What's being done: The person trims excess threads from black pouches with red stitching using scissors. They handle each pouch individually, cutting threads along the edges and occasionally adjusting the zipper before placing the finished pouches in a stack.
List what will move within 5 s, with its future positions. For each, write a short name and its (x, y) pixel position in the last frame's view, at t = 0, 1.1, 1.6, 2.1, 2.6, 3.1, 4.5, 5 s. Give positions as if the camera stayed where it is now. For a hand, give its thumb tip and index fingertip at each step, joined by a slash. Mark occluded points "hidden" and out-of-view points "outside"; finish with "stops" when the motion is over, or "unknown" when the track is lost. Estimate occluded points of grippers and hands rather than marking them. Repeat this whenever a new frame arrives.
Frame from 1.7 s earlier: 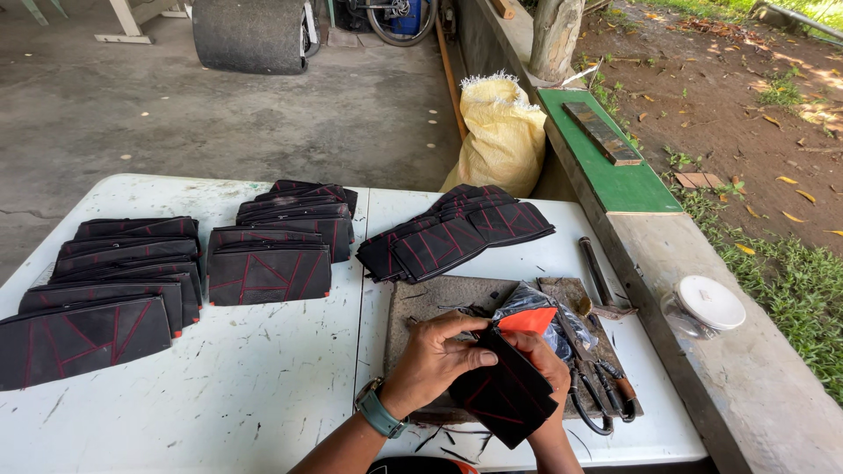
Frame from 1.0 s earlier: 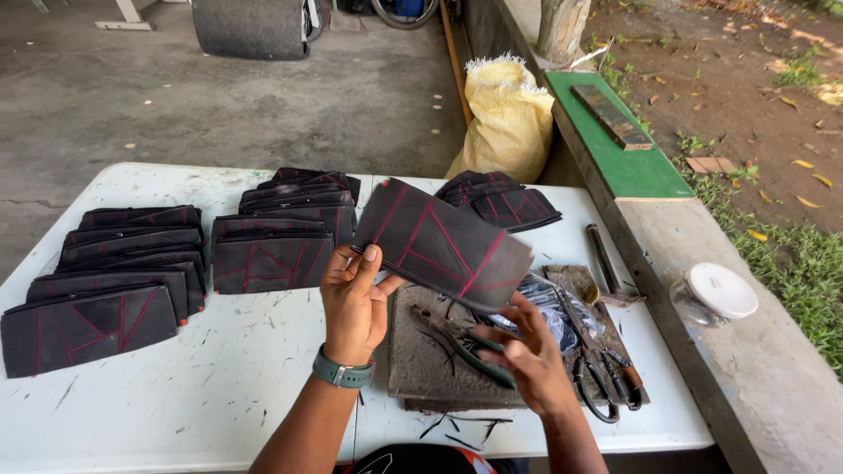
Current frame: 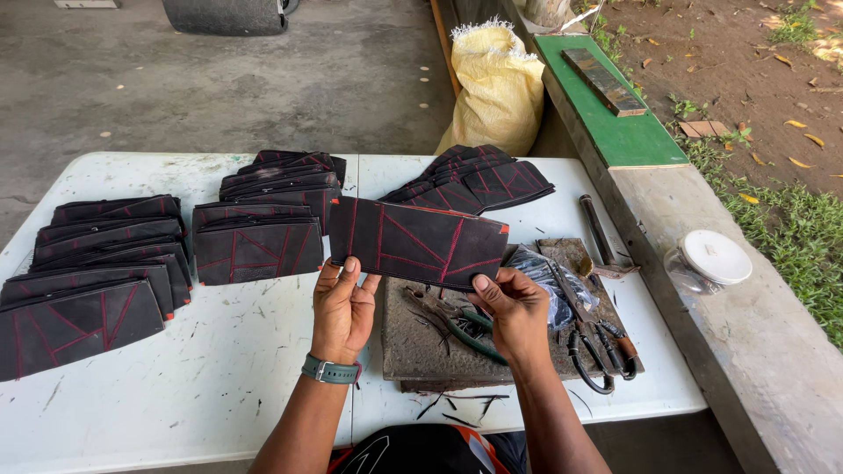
black pouch with red stitching: (416, 244) (422, 244) (452, 239) (455, 242) (418, 252) (362, 275) (335, 207) (346, 213)
left hand: (350, 262)/(347, 259) (347, 252)/(344, 246) (392, 254)/(391, 244) (392, 255)/(387, 255) (336, 260)/(334, 261) (308, 247)/(303, 241) (349, 231)/(340, 207) (363, 235)/(352, 209)
right hand: (483, 280)/(484, 278) (480, 286)/(480, 292) (492, 284)/(483, 279) (492, 285)/(484, 280) (483, 286)/(490, 294) (477, 363)/(478, 318) (455, 365)/(442, 342) (449, 364)/(442, 350)

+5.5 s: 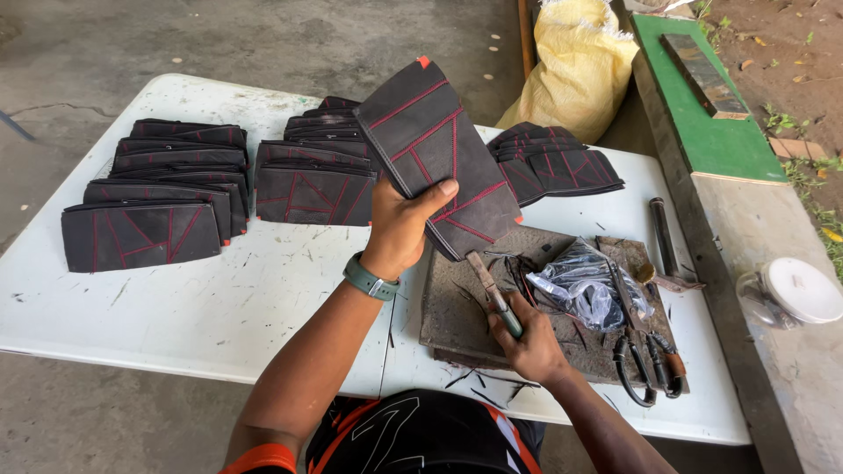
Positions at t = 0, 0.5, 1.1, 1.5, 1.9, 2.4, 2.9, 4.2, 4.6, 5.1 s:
black pouch with red stitching: (436, 158) (439, 157) (484, 254) (490, 270) (484, 272) (491, 278) (458, 316) (419, 209) (456, 203) (507, 279)
green-handled pliers: (495, 295) (485, 292) (593, 265) (565, 271) (560, 275) (572, 281) (537, 319) (552, 321) stops
large black-handled scissors: (636, 336) (636, 336) (636, 336) (636, 336) (636, 336) (636, 336) (636, 336) (642, 338) (628, 286) (652, 251)
left hand: (450, 185)/(439, 152) (404, 131)/(399, 111) (483, 256)/(482, 230) (493, 279)/(494, 248) (491, 278)/(497, 245) (493, 286)/(498, 254) (438, 330)/(457, 288) (419, 220)/(407, 189) (436, 204)/(434, 178) (452, 292)/(450, 254)
right hand: (494, 320)/(495, 310) (502, 325)/(517, 308) (624, 315)/(630, 275) (594, 317)/(588, 268) (602, 313)/(591, 284) (593, 322)/(593, 284) (562, 343)/(567, 334) (641, 372)/(657, 362) (552, 308)/(566, 301) (556, 274)/(594, 271)

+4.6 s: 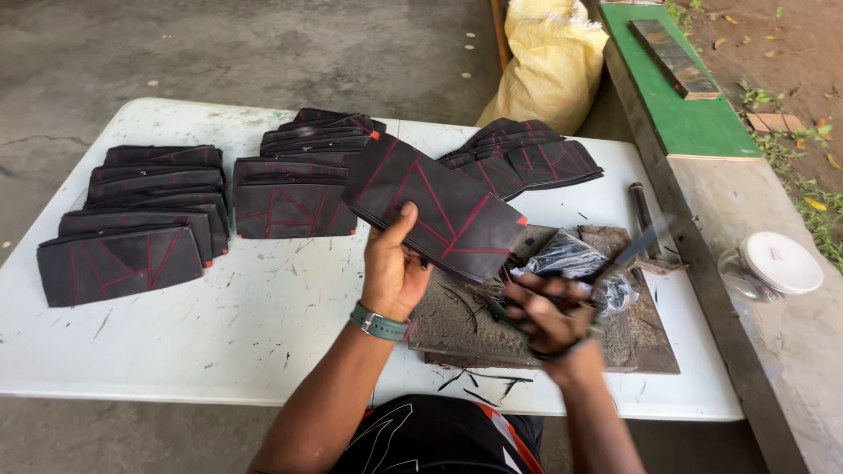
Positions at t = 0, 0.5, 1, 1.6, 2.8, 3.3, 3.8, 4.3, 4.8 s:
black pouch with red stitching: (432, 208) (487, 280) (478, 287) (474, 298) (470, 293) (473, 295) (510, 232) (467, 241) (461, 245)
large black-handled scissors: (603, 279) (620, 241) (606, 243) (568, 244) (571, 232) (579, 234) (666, 246) (633, 259) (585, 266)
left hand: (413, 211)/(409, 186) (435, 296)/(431, 259) (484, 265)/(473, 269) (476, 260)/(473, 256) (471, 243)/(470, 239) (474, 260)/(472, 253) (449, 267)/(450, 256) (437, 224)/(427, 195) (472, 263)/(470, 232)
right hand: (535, 305)/(549, 297) (534, 272)/(571, 266) (532, 279)/(562, 266) (513, 272)/(536, 261) (512, 256)/(536, 248) (515, 262)/(540, 255) (592, 236)/(618, 243) (545, 281)/(572, 276) (513, 294)/(535, 290)

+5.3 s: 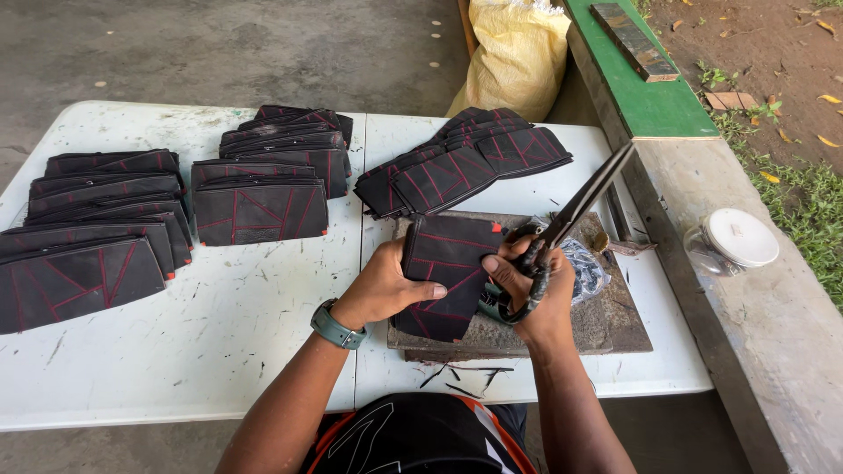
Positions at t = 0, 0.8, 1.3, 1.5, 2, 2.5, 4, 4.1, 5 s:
black pouch with red stitching: (445, 276) (401, 216) (421, 242) (435, 267) (442, 257) (425, 200) (371, 170) (376, 173) (386, 169)
large black-handled scissors: (556, 233) (527, 231) (532, 239) (542, 229) (571, 221) (540, 219) (473, 298) (469, 303) (467, 303)
left hand: (446, 292)/(447, 256) (395, 214)/(385, 189) (422, 260)/(424, 227) (435, 282)/(438, 248) (419, 261)/(420, 247) (382, 226)/(381, 181) (396, 226)/(391, 184) (404, 224)/(398, 186) (408, 221)/(400, 180)
right hand: (488, 259)/(514, 255) (495, 255)/(491, 258) (470, 282)/(489, 264) (474, 270)/(497, 255) (505, 250)/(519, 240) (475, 263)/(495, 248) (449, 323)/(461, 327) (444, 324)/(457, 327) (444, 316)/(459, 336)

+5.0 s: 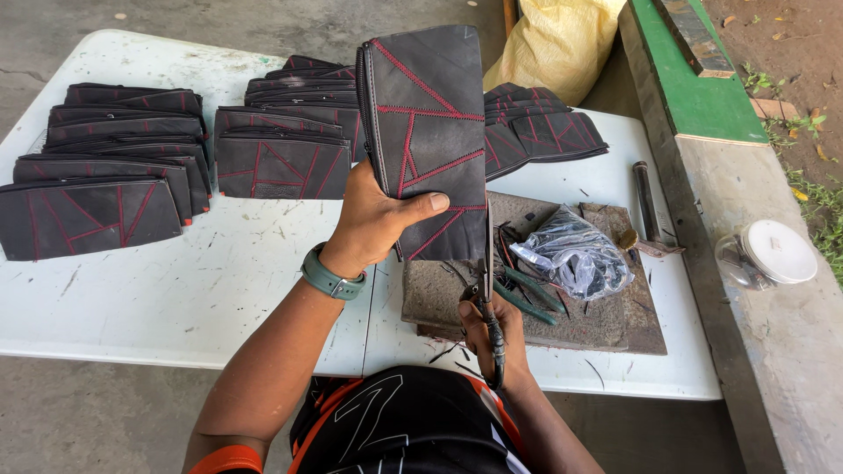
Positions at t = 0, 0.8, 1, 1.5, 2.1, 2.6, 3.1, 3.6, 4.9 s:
black pouch with red stitching: (427, 145) (434, 175) (435, 173) (436, 176) (441, 204) (437, 191) (436, 189) (442, 198) (473, 280)
large black-handled scissors: (486, 292) (486, 297) (486, 298) (483, 296) (495, 286) (489, 296) (489, 295) (494, 287) (616, 224)
left hand: (443, 202)/(439, 158) (448, 225)/(446, 187) (449, 226)/(447, 187) (447, 230)/(448, 191) (450, 248)/(452, 209) (448, 241)/(448, 203) (446, 238)/(444, 203) (451, 248)/(451, 209) (461, 318)/(467, 282)
right hand: (462, 303)/(473, 324) (464, 314)/(465, 320) (463, 309)/(465, 322) (460, 306)/(468, 324) (466, 297)/(468, 311) (462, 305)/(465, 315) (464, 302)/(468, 324) (473, 294)/(471, 314) (531, 246)/(554, 242)

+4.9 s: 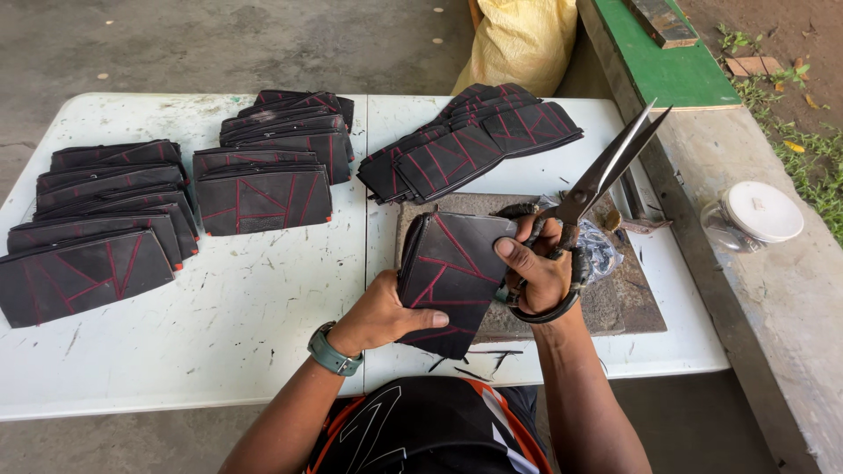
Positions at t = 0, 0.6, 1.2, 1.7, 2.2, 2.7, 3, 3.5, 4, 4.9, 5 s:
black pouch with red stitching: (450, 280) (460, 267) (440, 289) (440, 296) (441, 300) (461, 270) (424, 249) (410, 204) (451, 266) (456, 269) (445, 274)
large black-handled scissors: (580, 204) (576, 221) (580, 223) (564, 232) (551, 233) (592, 214) (571, 225) (566, 226) (558, 237) (577, 215) (588, 224)
left hand: (444, 319)/(447, 283) (443, 273)/(408, 213) (434, 259)/(432, 253) (437, 261)/(440, 257) (454, 269)/(456, 265) (429, 308)/(427, 291) (375, 243)/(352, 214) (403, 218)/(393, 191) (449, 280)/(457, 246) (440, 278)/(431, 253) (422, 277)/(414, 257)
right hand: (501, 239)/(524, 232) (506, 266)/(526, 245) (496, 262)/(522, 240) (484, 268)/(510, 249) (472, 270)/(498, 254) (521, 242)/(547, 230) (505, 271)/(528, 254) (484, 258)/(512, 247) (480, 276)/(505, 264) (496, 258)/(524, 251) (516, 259)/(537, 251)

